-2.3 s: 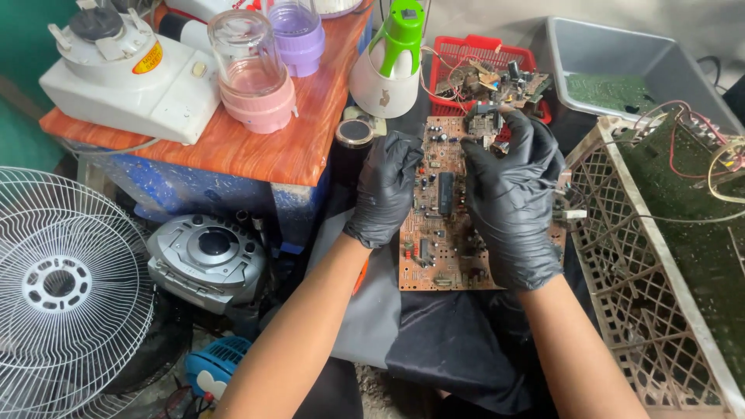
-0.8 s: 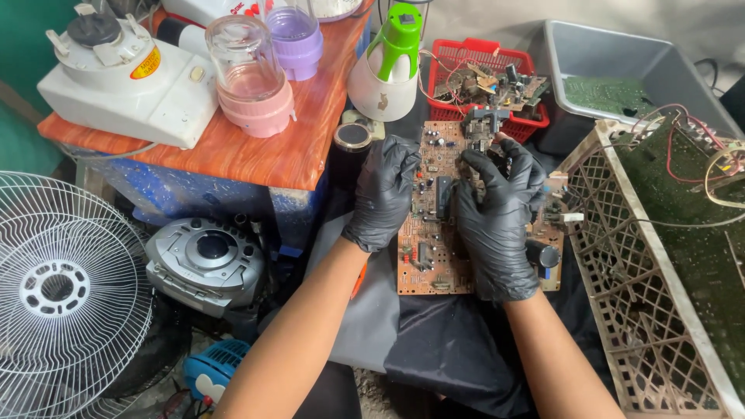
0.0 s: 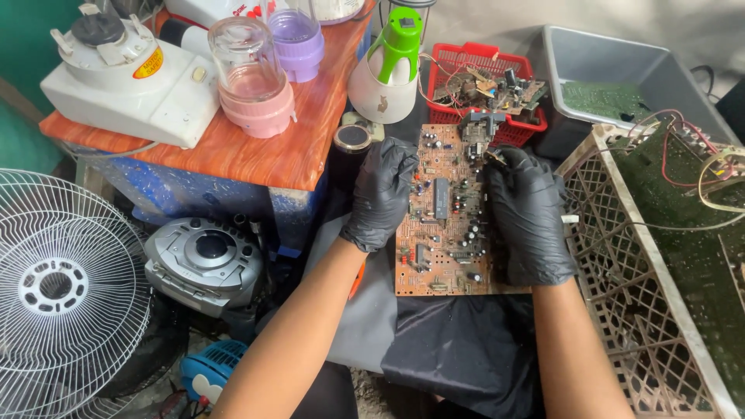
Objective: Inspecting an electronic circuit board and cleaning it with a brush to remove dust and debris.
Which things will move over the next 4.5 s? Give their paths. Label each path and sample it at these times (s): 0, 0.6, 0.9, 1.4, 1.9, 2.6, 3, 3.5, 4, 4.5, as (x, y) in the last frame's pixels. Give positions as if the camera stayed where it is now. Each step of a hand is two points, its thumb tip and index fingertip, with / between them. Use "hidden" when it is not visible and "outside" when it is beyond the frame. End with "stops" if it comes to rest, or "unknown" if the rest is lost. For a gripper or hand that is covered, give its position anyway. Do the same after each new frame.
left hand: (419, 159)/(410, 139) (403, 150)/(399, 165) (403, 153)/(401, 168) (403, 157)/(403, 154) (401, 157)/(406, 155) (403, 156)/(403, 149) (404, 155)/(406, 149) (404, 152)/(407, 148) (409, 153)/(410, 155) (408, 153)/(407, 157)
right hand: (487, 168)/(497, 150) (496, 162)/(502, 153) (489, 166)/(500, 155) (494, 167)/(494, 152) (449, 163)/(440, 143) (446, 152)/(439, 133) (441, 145)/(442, 140) (437, 141)/(432, 125) (435, 157)/(426, 132) (435, 167)/(432, 127)

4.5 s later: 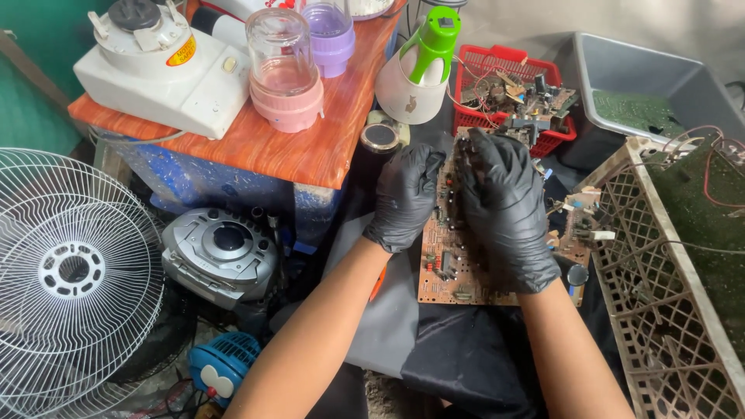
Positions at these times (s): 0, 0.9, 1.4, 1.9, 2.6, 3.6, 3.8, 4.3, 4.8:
right hand: (467, 171)/(468, 131) (457, 189)/(459, 141) (452, 191)/(457, 146) (452, 189)/(459, 152) (466, 185)/(467, 145) (465, 189)/(464, 152) (454, 193)/(465, 149) (447, 195)/(463, 151) (447, 194)/(465, 147)

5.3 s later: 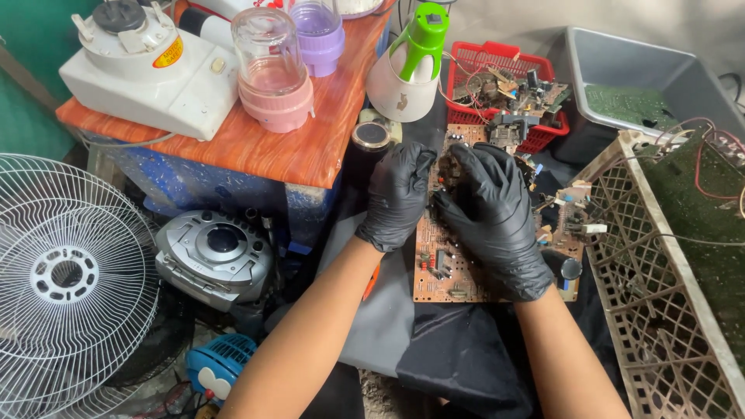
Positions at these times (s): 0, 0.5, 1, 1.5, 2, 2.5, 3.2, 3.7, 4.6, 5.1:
right hand: (439, 192)/(454, 143) (440, 191)/(452, 147) (456, 189)/(446, 178) (448, 192)/(451, 183) (447, 192)/(451, 188) (448, 190)/(452, 192) (445, 197)/(439, 189) (435, 203)/(436, 205) (435, 204)/(438, 209) (438, 217)/(441, 213)

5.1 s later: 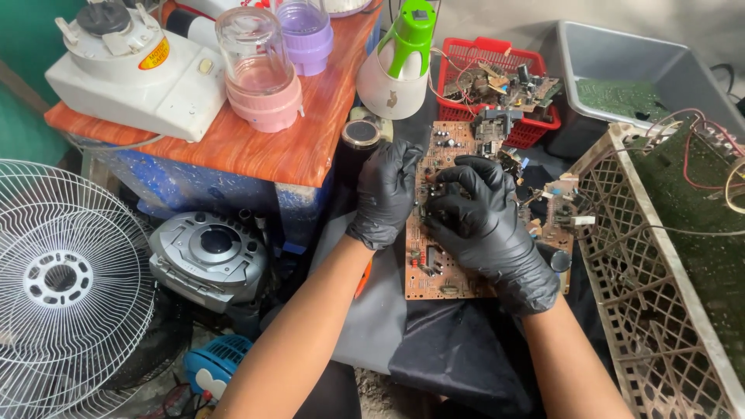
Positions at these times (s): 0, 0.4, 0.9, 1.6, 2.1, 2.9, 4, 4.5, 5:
brown circuit board: (477, 213) (477, 213) (477, 213) (481, 214) (479, 217) (461, 207) (485, 192) (475, 188) (469, 190)
left hand: (415, 153)/(418, 147) (417, 152)/(419, 146) (417, 152)/(419, 152) (418, 150)/(417, 151) (413, 151)/(417, 148) (379, 131)/(388, 126) (416, 153)/(412, 154) (417, 143)/(413, 131) (402, 144)/(404, 127)
right hand: (427, 214)/(430, 210) (427, 211)/(433, 215) (431, 211)/(436, 213) (429, 211)/(435, 214) (516, 219)/(522, 206) (528, 228)/(533, 235) (554, 211)/(563, 221) (513, 220)/(531, 234) (506, 240)/(513, 228)

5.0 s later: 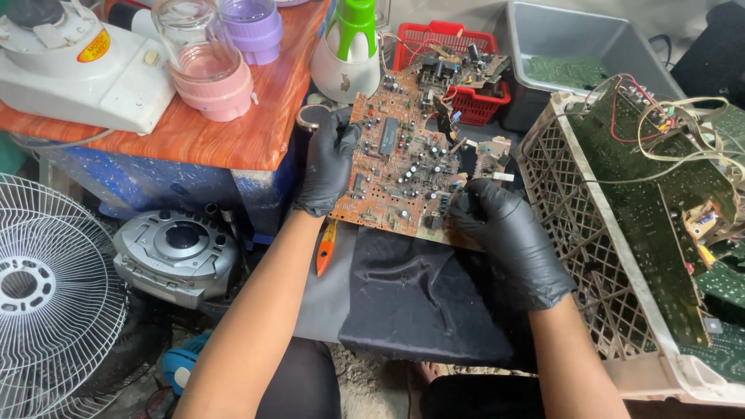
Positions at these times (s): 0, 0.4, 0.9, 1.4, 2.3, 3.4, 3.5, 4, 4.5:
brown circuit board: (417, 161) (422, 162) (423, 151) (457, 70) (511, 24) (543, 50) stops
left hand: (354, 123)/(354, 107) (359, 128)/(358, 111) (343, 117)/(348, 105) (361, 127)/(367, 109) (392, 153)/(392, 124) (416, 179)/(411, 130) (422, 180)/(419, 128) (435, 185)/(431, 125) (421, 174)/(410, 124)
right hand: (456, 207)/(463, 196) (458, 199)/(477, 205) (467, 184)/(488, 203) (503, 99)/(500, 134) (511, 21)/(537, 25) (460, 72)/(492, 51) (457, 72)/(489, 50) (459, 82)/(497, 43) (430, 139)/(431, 108)

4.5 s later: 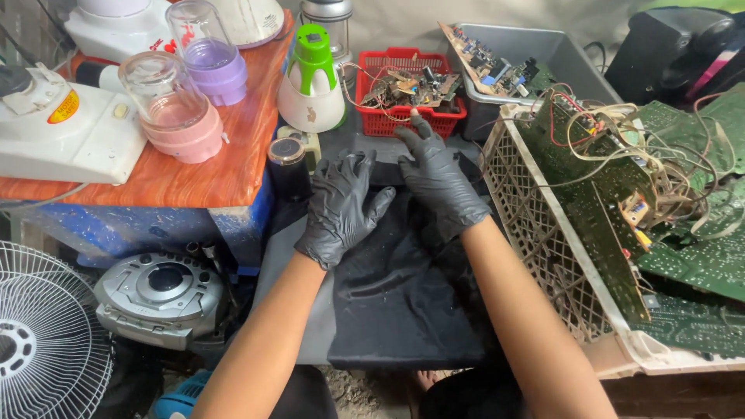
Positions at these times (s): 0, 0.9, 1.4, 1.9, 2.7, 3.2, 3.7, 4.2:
left hand: (390, 195)/(374, 151) (434, 211)/(425, 184) (596, 291)/(576, 187) (574, 249)/(583, 195) (567, 237)/(582, 199) (561, 239)/(576, 196) (552, 228)/(579, 190) (550, 229)/(579, 195)
right hand: (397, 161)/(394, 132) (595, 240)/(570, 195) (617, 288)/(622, 247) (630, 284)/(623, 260) (643, 275)/(645, 246) (649, 269)/(641, 251) (654, 258)/(646, 252) (633, 277)/(633, 284)

